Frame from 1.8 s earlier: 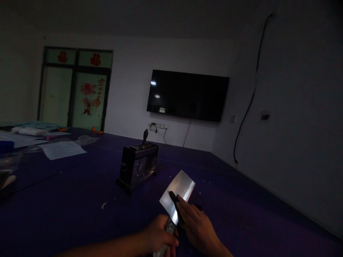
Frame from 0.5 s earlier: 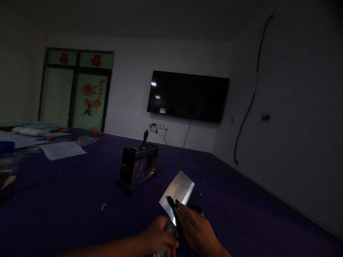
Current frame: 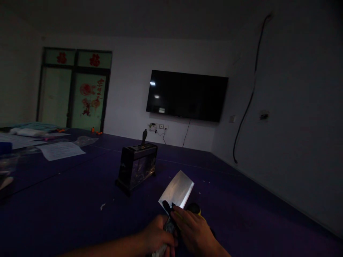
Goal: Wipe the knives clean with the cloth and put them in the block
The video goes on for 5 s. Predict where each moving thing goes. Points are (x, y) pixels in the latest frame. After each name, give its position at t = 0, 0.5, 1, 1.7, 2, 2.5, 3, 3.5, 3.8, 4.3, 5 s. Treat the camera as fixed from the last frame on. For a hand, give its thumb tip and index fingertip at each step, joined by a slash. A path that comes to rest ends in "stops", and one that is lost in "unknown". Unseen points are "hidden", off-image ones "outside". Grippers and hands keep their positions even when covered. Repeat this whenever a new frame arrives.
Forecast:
steel cleaver with patterned handle: (170, 198) (173, 208) (172, 208) (174, 209) (171, 208) (174, 209) (174, 209) (172, 209) (172, 209) (172, 209) (170, 212)
yellow and dark gray cloth: (177, 225) (185, 214) (183, 215) (186, 215) (182, 216) (187, 215) (188, 215) (183, 214) stops
left hand: (177, 245)/(176, 232) (178, 250)/(177, 236) (177, 250)/(177, 236) (179, 253)/(177, 239) (178, 251)/(177, 236) (176, 256)/(177, 241) (178, 253)/(177, 238) (178, 249)/(178, 229) (182, 249)/(180, 229) (177, 233)/(181, 230) (172, 236)/(179, 230)
right hand: (183, 227)/(171, 215) (191, 212)/(181, 198) (188, 217)/(178, 202) (192, 214)/(182, 198) (188, 218)/(177, 204) (190, 214)/(182, 199) (195, 213)/(184, 196) (190, 216)/(179, 201) (189, 217)/(179, 202) (188, 218)/(181, 203) (187, 217)/(178, 206)

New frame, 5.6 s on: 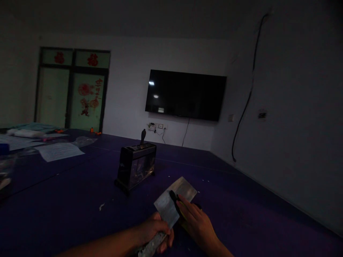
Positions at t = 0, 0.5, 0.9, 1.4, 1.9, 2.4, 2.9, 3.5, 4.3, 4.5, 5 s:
yellow and dark gray cloth: (181, 216) (179, 216) (189, 216) (184, 216) (190, 216) (186, 216) (179, 221) (187, 216) (180, 217) (184, 216) (183, 216)
left hand: (169, 232)/(171, 240) (174, 237)/(174, 239) (172, 244)/(178, 224) (173, 239)/(179, 223) (173, 244)/(179, 225) (173, 241)/(178, 224) (174, 238)/(177, 224) (175, 240)/(177, 224) (175, 241)/(179, 223) (175, 243)/(178, 227) (175, 245)/(178, 225)
right hand: (183, 216)/(176, 204) (183, 217)/(174, 204) (196, 209)/(184, 192) (191, 216)/(178, 200) (197, 210)/(188, 191) (191, 214)/(179, 197) (183, 221)/(170, 210) (192, 214)/(180, 196) (186, 218)/(173, 205) (189, 215)/(178, 199) (188, 216)/(178, 200)

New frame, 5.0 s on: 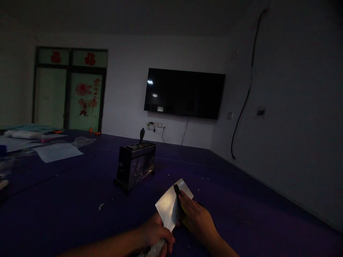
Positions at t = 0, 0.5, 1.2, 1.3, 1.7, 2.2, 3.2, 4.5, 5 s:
right hand: (188, 214)/(178, 198) (192, 211)/(180, 195) (186, 218)/(174, 205) (186, 218)/(174, 205) (188, 213)/(178, 197) (187, 217)/(175, 204) stops

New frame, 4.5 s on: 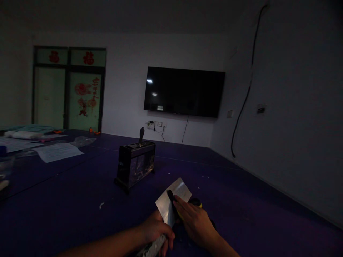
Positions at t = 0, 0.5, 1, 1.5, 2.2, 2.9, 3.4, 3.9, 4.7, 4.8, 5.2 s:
yellow and dark gray cloth: (177, 214) (177, 215) (178, 215) (178, 214) (179, 213) (188, 211) (178, 211) (184, 208) (182, 208) (182, 208) (187, 209)
left hand: (173, 238)/(178, 221) (172, 237)/(177, 223) (174, 237)/(177, 221) (172, 239)/(178, 223) (173, 239)/(176, 217) (174, 242)/(179, 225) (174, 244)/(181, 234) (178, 251)/(182, 230) (178, 252)/(182, 232) (178, 251)/(182, 234) (176, 254)/(181, 233)
right hand: (185, 217)/(173, 204) (185, 217)/(173, 204) (185, 218)/(173, 204) (186, 217)/(173, 204) (186, 217)/(173, 203) (195, 206)/(186, 189) (184, 214)/(173, 198) (187, 204)/(181, 189) (186, 206)/(180, 190) (186, 207)/(179, 191) (189, 202)/(185, 186)

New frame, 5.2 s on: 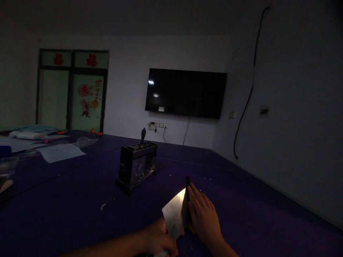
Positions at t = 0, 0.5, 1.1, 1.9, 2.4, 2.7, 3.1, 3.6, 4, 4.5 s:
yellow and dark gray cloth: (189, 211) (187, 211) (190, 212) (187, 210) (203, 211) (204, 211) (203, 209) (183, 211) (204, 209) (184, 211)
left hand: outside/(184, 236) outside/(185, 238) outside/(183, 239) outside/(183, 235) (181, 256)/(180, 247) (181, 256)/(178, 249) (181, 255)/(185, 238) outside/(184, 238) (182, 256)/(182, 244) (181, 256)/(184, 238)
right hand: (192, 204)/(187, 187) (191, 206)/(185, 190) (193, 203)/(189, 187) (190, 205)/(185, 189) (185, 216)/(175, 201) (185, 216)/(175, 201) (186, 215)/(176, 200) (188, 209)/(180, 193) (186, 215)/(177, 199) (189, 208)/(181, 193)

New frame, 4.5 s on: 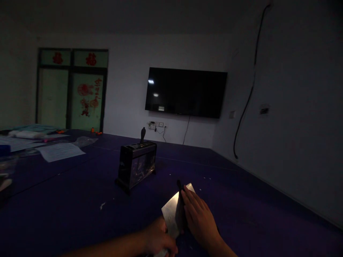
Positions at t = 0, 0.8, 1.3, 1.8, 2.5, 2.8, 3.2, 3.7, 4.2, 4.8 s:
steel cleaver with patterned handle: (173, 218) (172, 218) (172, 218) (172, 217) (172, 217) (172, 217) (171, 218) (173, 218) (167, 213) (173, 213)
yellow and dark gray cloth: (183, 211) (182, 210) (182, 211) (182, 210) (182, 210) (182, 210) (203, 208) (186, 210) (199, 208) (188, 209)
left hand: (180, 256)/(183, 237) (180, 254)/(183, 244) (180, 252)/(186, 237) (180, 252)/(182, 244) (180, 251)/(178, 247) (179, 253)/(178, 248) (179, 253)/(180, 246) (179, 256)/(183, 236) (181, 248)/(184, 227) (177, 248)/(181, 227)
right hand: (188, 207)/(180, 192) (187, 210)/(179, 194) (187, 210)/(179, 194) (187, 209)/(179, 194) (187, 210)/(179, 194) (187, 210)/(179, 194) (186, 214)/(176, 199) (191, 206)/(184, 189) (184, 221)/(170, 207) (191, 202)/(186, 187)

